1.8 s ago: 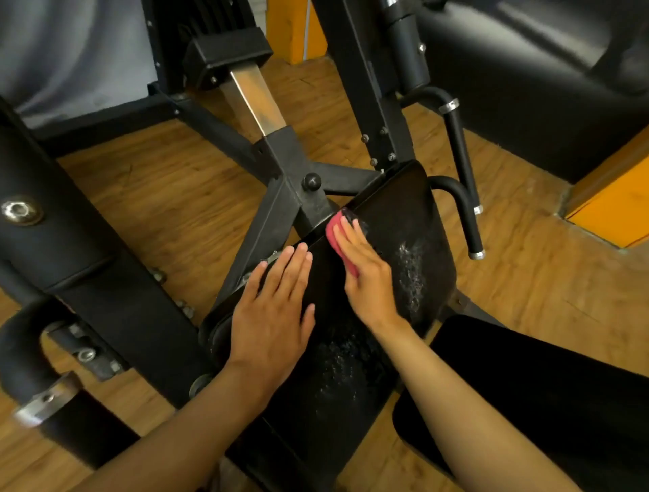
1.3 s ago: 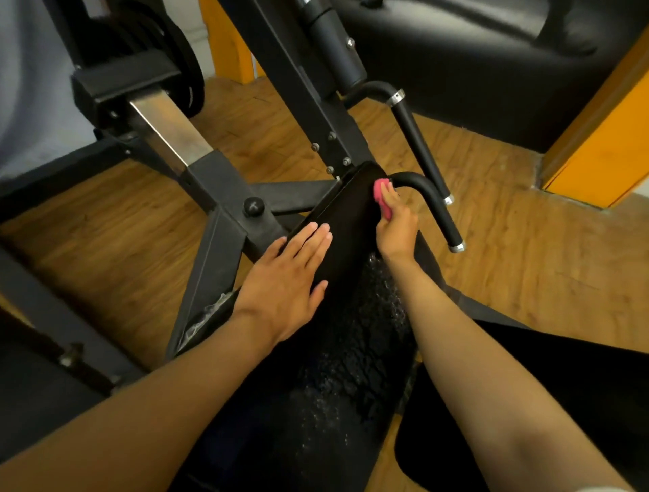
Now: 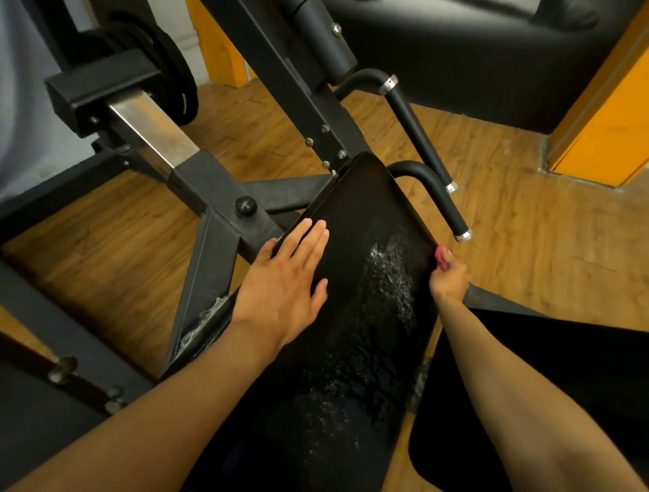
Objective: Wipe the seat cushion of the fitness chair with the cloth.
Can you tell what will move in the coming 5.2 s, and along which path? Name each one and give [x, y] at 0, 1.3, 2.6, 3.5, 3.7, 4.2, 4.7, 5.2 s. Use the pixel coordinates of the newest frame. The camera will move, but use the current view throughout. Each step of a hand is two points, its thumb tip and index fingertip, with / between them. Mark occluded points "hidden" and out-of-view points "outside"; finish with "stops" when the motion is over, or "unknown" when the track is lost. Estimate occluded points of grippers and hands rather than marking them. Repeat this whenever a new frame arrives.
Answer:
pink cleaning cloth: [441, 257] [449, 259] outside outside [252, 459] [270, 459] [384, 448] [387, 401]
left hand: [329, 275]/[324, 223] [330, 276]/[324, 225] [283, 396]/[291, 324] [264, 375]/[296, 333] stops
right hand: [445, 273]/[431, 261] [445, 267]/[443, 260] outside outside [290, 470]/[251, 457] [299, 472]/[268, 456] [384, 482]/[393, 429] [384, 427]/[398, 386]

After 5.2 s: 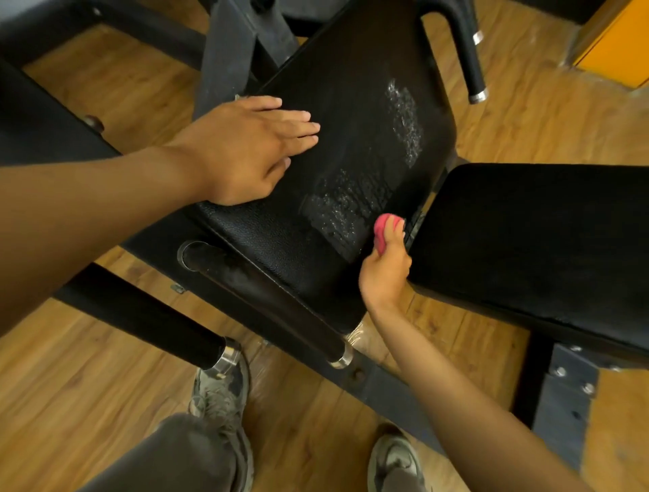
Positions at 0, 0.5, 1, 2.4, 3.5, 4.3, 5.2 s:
pink cleaning cloth: [386, 230] [434, 147] [432, 154] [341, 257] [392, 208] [421, 166] [383, 232]
left hand: [288, 159]/[317, 134] [313, 153]/[334, 119] [335, 156]/[353, 109] [271, 160]/[294, 136] [281, 165]/[301, 125] [287, 165]/[303, 126] [289, 165]/[304, 124]
right hand: [381, 250]/[398, 218] [430, 160]/[426, 151] [429, 172]/[421, 157] [353, 284]/[338, 247] [388, 231]/[401, 194] [417, 177]/[430, 155] [373, 247]/[392, 213]

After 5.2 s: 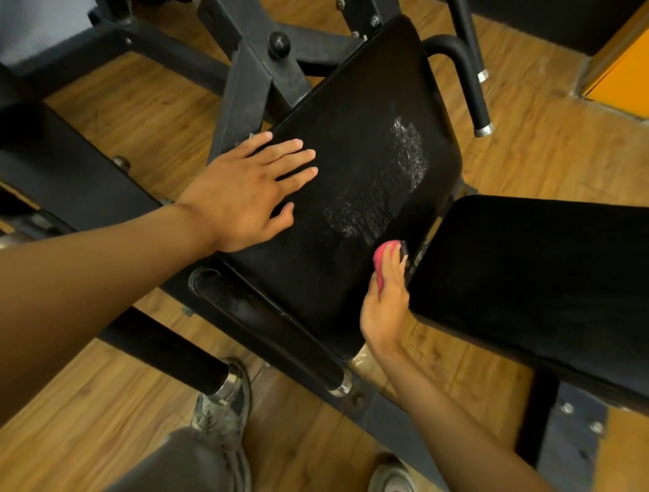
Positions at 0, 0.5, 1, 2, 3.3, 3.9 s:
pink cleaning cloth: [386, 261] [333, 293] [353, 292] [349, 249] [448, 162] [426, 197]
left hand: [296, 202]/[312, 162] [295, 201]/[310, 161] [295, 199]/[311, 163] [294, 197]/[310, 158] [326, 174]/[343, 131] [329, 173]/[344, 129]
right hand: [376, 275]/[395, 244] [343, 306]/[327, 279] [364, 309]/[345, 282] [354, 273]/[349, 240] [445, 167]/[446, 161] [424, 209]/[431, 191]

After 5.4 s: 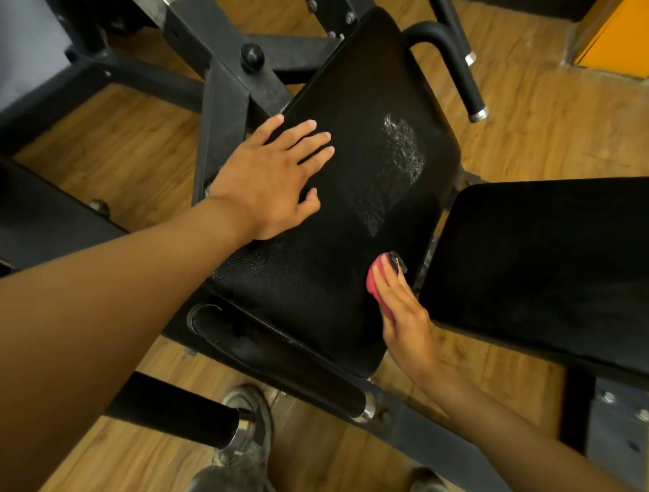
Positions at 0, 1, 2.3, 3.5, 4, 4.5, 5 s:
pink cleaning cloth: [382, 277] [363, 260] [431, 175] [407, 247] [343, 293] [327, 308] [368, 216]
left hand: [319, 185]/[328, 137] [319, 181]/[332, 137] [331, 179]/[343, 130] [319, 194]/[328, 142] [285, 210]/[302, 171] [278, 204]/[301, 170] [279, 203]/[302, 170]
right hand: [382, 301]/[377, 263] [362, 283]/[357, 242] [432, 186]/[436, 166] [399, 257]/[403, 236] [343, 307]/[329, 286] [337, 326]/[317, 306] [369, 232]/[359, 200]

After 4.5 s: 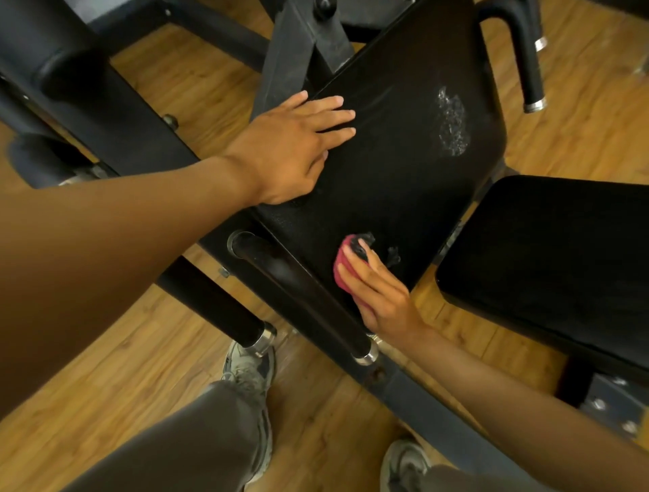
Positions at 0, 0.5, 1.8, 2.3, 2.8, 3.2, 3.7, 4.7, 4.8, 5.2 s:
pink cleaning cloth: [350, 261] [405, 183] [375, 83] [401, 59] [404, 53] [378, 77] [322, 170] [438, 48] [403, 84] [417, 91]
left hand: [327, 151]/[353, 124] [328, 150]/[354, 124] [300, 127]/[327, 67] [300, 132]/[331, 67] [323, 140]/[349, 83] [334, 137]/[341, 69] [300, 120]/[317, 48] [368, 110]/[384, 51] [368, 109]/[382, 51] [372, 106]/[385, 54]
right hand: [356, 279]/[342, 255] [402, 199]/[399, 166] [374, 101]/[369, 56] [400, 82]/[395, 35] [401, 69]/[396, 27] [382, 99]/[369, 52] [325, 191]/[303, 157] [430, 63]/[439, 22] [399, 100]/[404, 57] [409, 106]/[418, 66]

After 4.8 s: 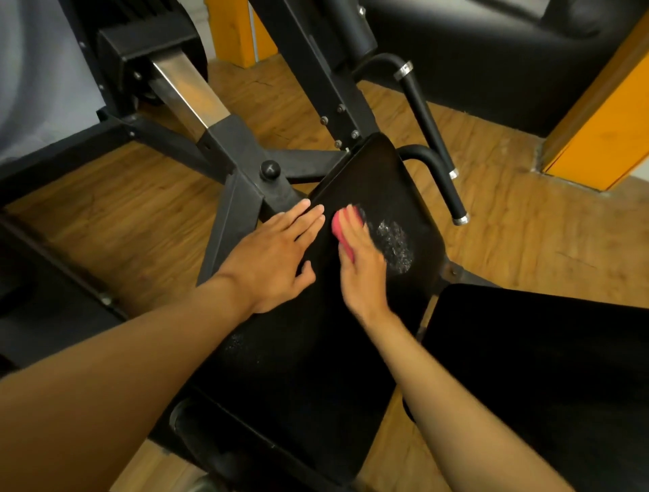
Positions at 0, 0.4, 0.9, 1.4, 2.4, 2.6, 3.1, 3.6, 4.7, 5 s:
pink cleaning cloth: [345, 227] [358, 231] [348, 253] [353, 252] [412, 258] [393, 293] [399, 285] [426, 239] [398, 251] [399, 243]
right hand: [343, 240]/[342, 206] [353, 242]/[356, 210] [349, 270]/[348, 236] [352, 266]/[353, 233] [411, 268]/[417, 248] [390, 306]/[397, 276] [396, 295]/[402, 267] [421, 248]/[424, 229] [397, 261]/[398, 236] [395, 254]/[400, 227]

